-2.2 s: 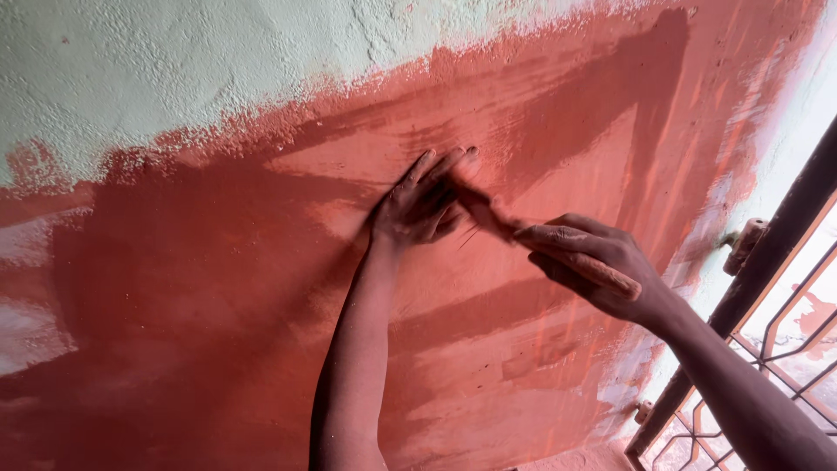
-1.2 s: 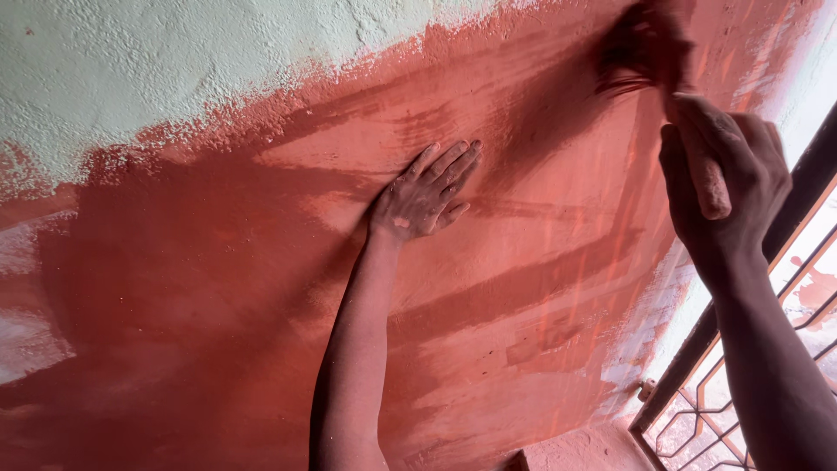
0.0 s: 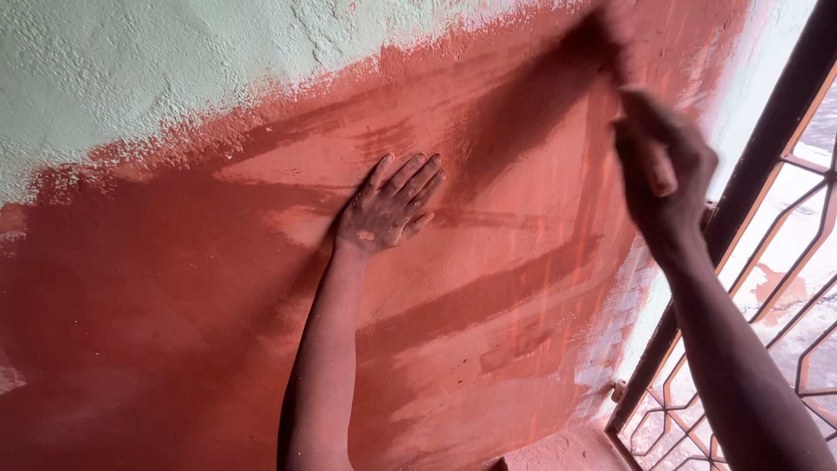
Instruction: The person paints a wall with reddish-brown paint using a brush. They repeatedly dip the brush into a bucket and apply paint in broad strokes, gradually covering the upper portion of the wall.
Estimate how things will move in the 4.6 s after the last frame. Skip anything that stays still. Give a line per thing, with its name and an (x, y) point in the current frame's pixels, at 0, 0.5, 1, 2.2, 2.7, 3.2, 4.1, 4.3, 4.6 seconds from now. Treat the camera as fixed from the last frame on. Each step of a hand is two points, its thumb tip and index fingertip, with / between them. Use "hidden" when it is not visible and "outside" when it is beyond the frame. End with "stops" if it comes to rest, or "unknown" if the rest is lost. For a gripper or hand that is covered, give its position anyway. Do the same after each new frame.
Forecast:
wide paintbrush: (625, 86) (628, 142) (569, 179) (497, 250) (506, 240) (533, 197) (614, 119) (492, 246) (557, 157)
right hand: (619, 119)/(627, 92) (641, 135)/(637, 136) (563, 192)/(574, 171) (526, 252)/(516, 234) (520, 265)/(507, 248) (553, 225)/(549, 203) (588, 155)/(595, 139) (512, 265)/(496, 247) (554, 182)/(555, 175)

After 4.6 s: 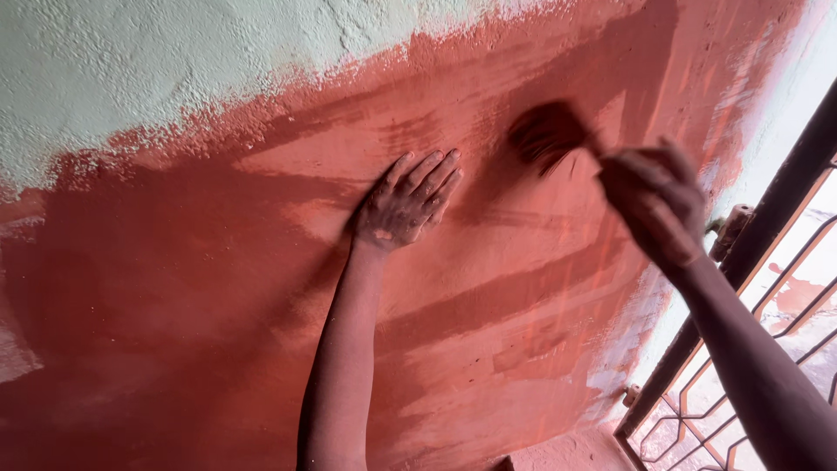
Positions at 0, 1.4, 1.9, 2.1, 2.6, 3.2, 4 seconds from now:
wide paintbrush: (599, 157) (591, 193) (555, 190) (558, 187) (536, 153) (574, 204) (502, 186)
right hand: (593, 183)/(596, 176) (611, 161)/(634, 148) (549, 146)/(570, 144) (547, 151)/(562, 144) (542, 90)/(559, 83) (591, 120)/(592, 125) (481, 132)/(499, 113)

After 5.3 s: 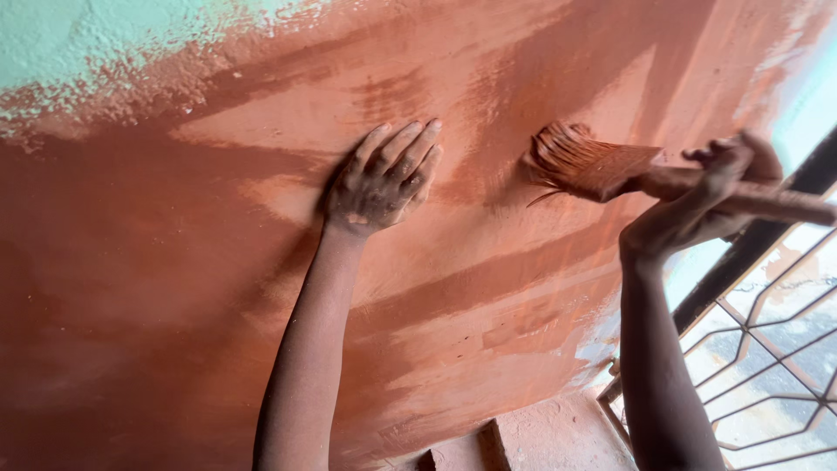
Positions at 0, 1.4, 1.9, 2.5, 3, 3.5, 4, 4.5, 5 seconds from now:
wide paintbrush: (654, 179) (677, 223) (625, 251) (450, 435) outside outside outside outside (398, 455)
left hand: (431, 177)/(438, 147) (433, 177)/(443, 145) (423, 227)/(423, 193) outside/(365, 461) outside outside outside outside/(443, 447) outside/(428, 397)
right hand: (647, 168)/(646, 154) (645, 241)/(659, 226) (602, 285)/(618, 273) (475, 435)/(467, 425) outside outside outside outside/(449, 461) outside

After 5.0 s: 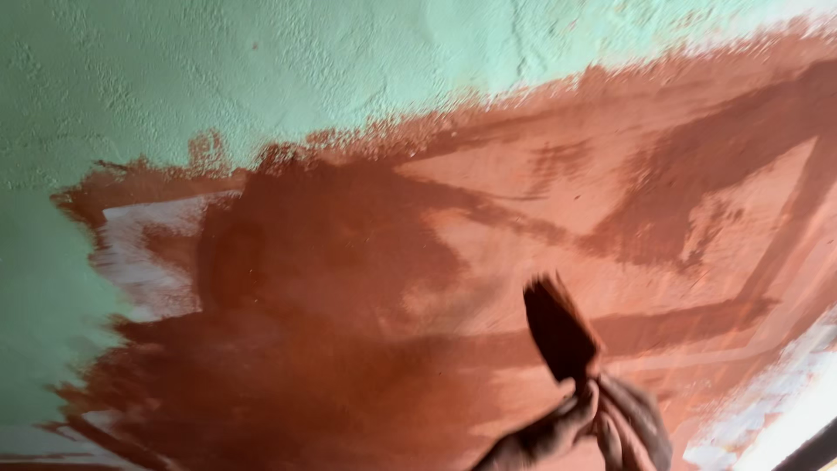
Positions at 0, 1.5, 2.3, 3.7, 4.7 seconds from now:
wide paintbrush: (585, 377) (791, 136) outside (799, 249) outside
left hand: (586, 381)/(602, 351) (609, 232)/(599, 195) (592, 223)/(590, 166) (599, 220)/(597, 164) (603, 242)/(653, 151)
right hand: (606, 419)/(603, 395) outside/(793, 158) outside (794, 292)/(824, 253) (832, 294)/outside

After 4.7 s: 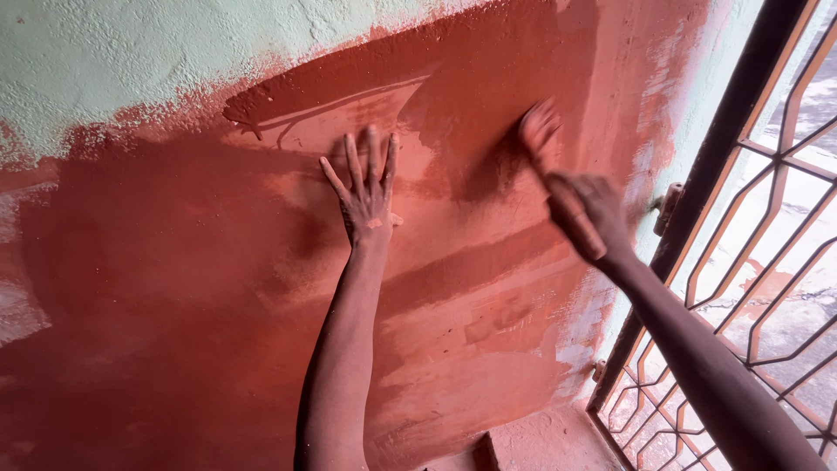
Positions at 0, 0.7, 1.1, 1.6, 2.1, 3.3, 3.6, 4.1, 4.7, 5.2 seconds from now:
wide paintbrush: (547, 178) (507, 234) (522, 213) (528, 205) (528, 223) (537, 213) (528, 218) (541, 206) (445, 199) (445, 207)
left hand: (396, 218)/(387, 135) (431, 229)/(391, 139) (430, 226)/(392, 137) (428, 230)/(388, 141) (428, 231)/(393, 145) (380, 250)/(364, 177) (378, 251)/(362, 178) (367, 248)/(356, 172) (359, 230)/(341, 176) (331, 238)/(299, 183)
right hand: (542, 209)/(547, 177) (526, 256)/(519, 227) (525, 241)/(518, 215) (527, 236)/(526, 203) (531, 244)/(539, 217) (545, 231)/(548, 212) (534, 233)/(538, 216) (535, 210)/(540, 196) (441, 214)/(446, 195) (432, 214)/(442, 199)

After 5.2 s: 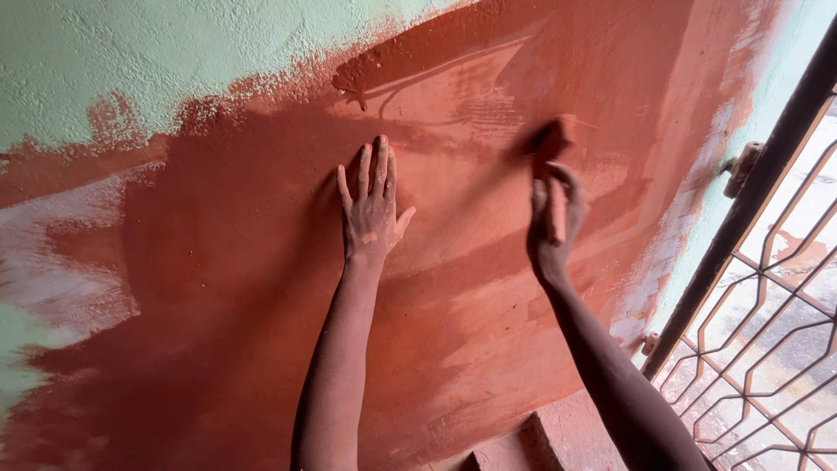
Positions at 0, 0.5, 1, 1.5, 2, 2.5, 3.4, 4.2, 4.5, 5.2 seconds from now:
wide paintbrush: (553, 173) (569, 173) (565, 158) (575, 132) (522, 130) (483, 138) (323, 167) (287, 191) (418, 152) (427, 146)
left hand: (412, 210)/(389, 149) (409, 207)/(388, 148) (407, 202)/(384, 144) (406, 208)/(385, 147) (396, 218)/(369, 173) (499, 225)/(465, 158) (343, 196)/(338, 184) (321, 216)/(312, 203) (394, 197)/(386, 188) (442, 168)/(444, 155)
right hand: (539, 180)/(550, 165) (556, 186)/(568, 164) (554, 172)/(563, 152) (574, 145)/(578, 129) (536, 148)/(530, 131) (481, 169)/(483, 139) (471, 212)/(481, 154) (465, 187)/(475, 103) (463, 175)/(471, 102) (472, 158)/(471, 106)

